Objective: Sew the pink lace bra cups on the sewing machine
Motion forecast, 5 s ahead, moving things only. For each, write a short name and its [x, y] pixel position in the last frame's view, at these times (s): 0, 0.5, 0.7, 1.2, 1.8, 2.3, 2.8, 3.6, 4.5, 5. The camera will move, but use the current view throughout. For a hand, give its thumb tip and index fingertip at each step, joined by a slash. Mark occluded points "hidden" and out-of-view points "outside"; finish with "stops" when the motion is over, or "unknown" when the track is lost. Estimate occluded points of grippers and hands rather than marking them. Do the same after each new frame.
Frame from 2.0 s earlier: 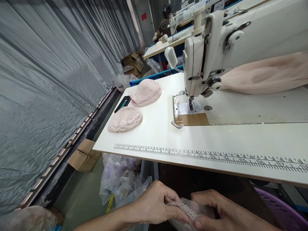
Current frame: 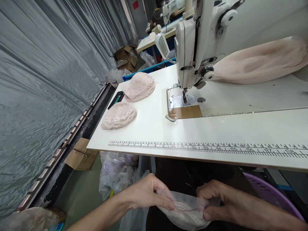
pink lace bra cup with mesh lining: [187, 212] [185, 211] [186, 211] [185, 212] [187, 212] [187, 222] [187, 220] [181, 218] [179, 196] [200, 196]
left hand: [178, 212]/[178, 205] [180, 211]/[178, 204] [179, 211]/[178, 204] [179, 213]/[177, 207] [178, 209]/[175, 205] [180, 222]/[183, 214] [181, 213]/[184, 211] [180, 209]/[182, 209] [169, 208]/[173, 188] [130, 98]/[131, 104]
right hand: [203, 216]/[207, 223] [192, 210]/[203, 218] [196, 210]/[207, 217] [196, 213]/[204, 220] [199, 213]/[204, 222] [198, 220]/[202, 228] [200, 216]/[207, 224] [185, 214]/[195, 217] [189, 176]/[181, 182] unknown

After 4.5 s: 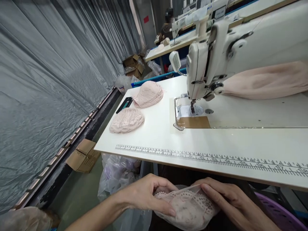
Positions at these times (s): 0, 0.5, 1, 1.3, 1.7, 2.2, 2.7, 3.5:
pink lace bra cup with mesh lining: [189, 207] [212, 208] [249, 210] [228, 217] [238, 224] [238, 217] [238, 226] outside
pink lace bra cup: hidden [140, 138] [142, 129] stops
left hand: [179, 217]/[182, 198] [143, 105]/[143, 111] [236, 204]/[217, 194] [237, 213]/[218, 206] [256, 225]/[233, 214] [250, 213]/[228, 203] [252, 229]/[227, 214] outside

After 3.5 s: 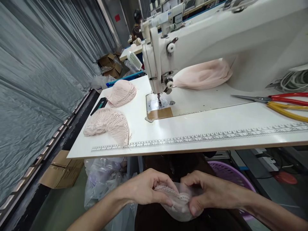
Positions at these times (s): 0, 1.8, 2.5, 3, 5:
pink lace bra cup with mesh lining: [179, 201] [189, 198] [193, 205] [191, 198] [148, 114]
left hand: [178, 209]/[180, 199] [201, 204]/[188, 199] [196, 211]/[188, 203] [196, 203]/[184, 198] [149, 109]/[154, 107]
right hand: [192, 220]/[189, 205] [209, 212]/[193, 176] [196, 212]/[202, 211] [194, 206]/[197, 203] [162, 108]/[158, 110]

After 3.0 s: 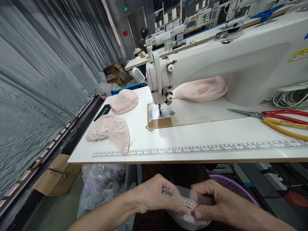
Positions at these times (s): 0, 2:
pink lace bra cup with mesh lining: [188, 209] [150, 122]
left hand: [193, 214]/[182, 208] [150, 117]/[155, 115]
right hand: [191, 217]/[195, 215] [163, 117]/[159, 118]

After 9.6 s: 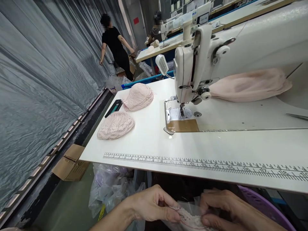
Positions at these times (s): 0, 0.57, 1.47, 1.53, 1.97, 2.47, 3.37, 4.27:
pink lace bra cup: [190, 218] [183, 216] [187, 221] [184, 221] [182, 219] [165, 189] [175, 217] [183, 228]
left hand: [186, 220]/[192, 218] [173, 212]/[178, 215] [177, 223]/[178, 218] [176, 222]/[176, 217] [172, 221]/[171, 216] unknown
right hand: [203, 221]/[207, 227] outside/[202, 225] [205, 219]/[202, 226] [203, 223]/[199, 226] [199, 217]/[195, 218] [165, 204]/[155, 197] [179, 213]/[184, 224] [187, 224]/[193, 229]

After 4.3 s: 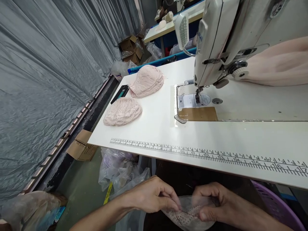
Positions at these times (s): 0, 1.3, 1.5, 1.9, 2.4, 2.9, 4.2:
pink lace bra cup: [190, 214] [191, 220] [192, 219] [191, 220] [188, 218] [192, 216] [192, 223]
left hand: [179, 208]/[181, 210] [183, 223]/[183, 219] [183, 222]/[182, 218] [180, 218]/[177, 215] [176, 219]/[175, 214] [192, 226]/[186, 218] [189, 230]/[184, 223]
right hand: [195, 212]/[200, 216] [202, 224]/[210, 227] [204, 228]/[205, 223] [201, 216]/[207, 227] [197, 216]/[205, 225] [197, 222]/[200, 222] [208, 224]/[209, 223]

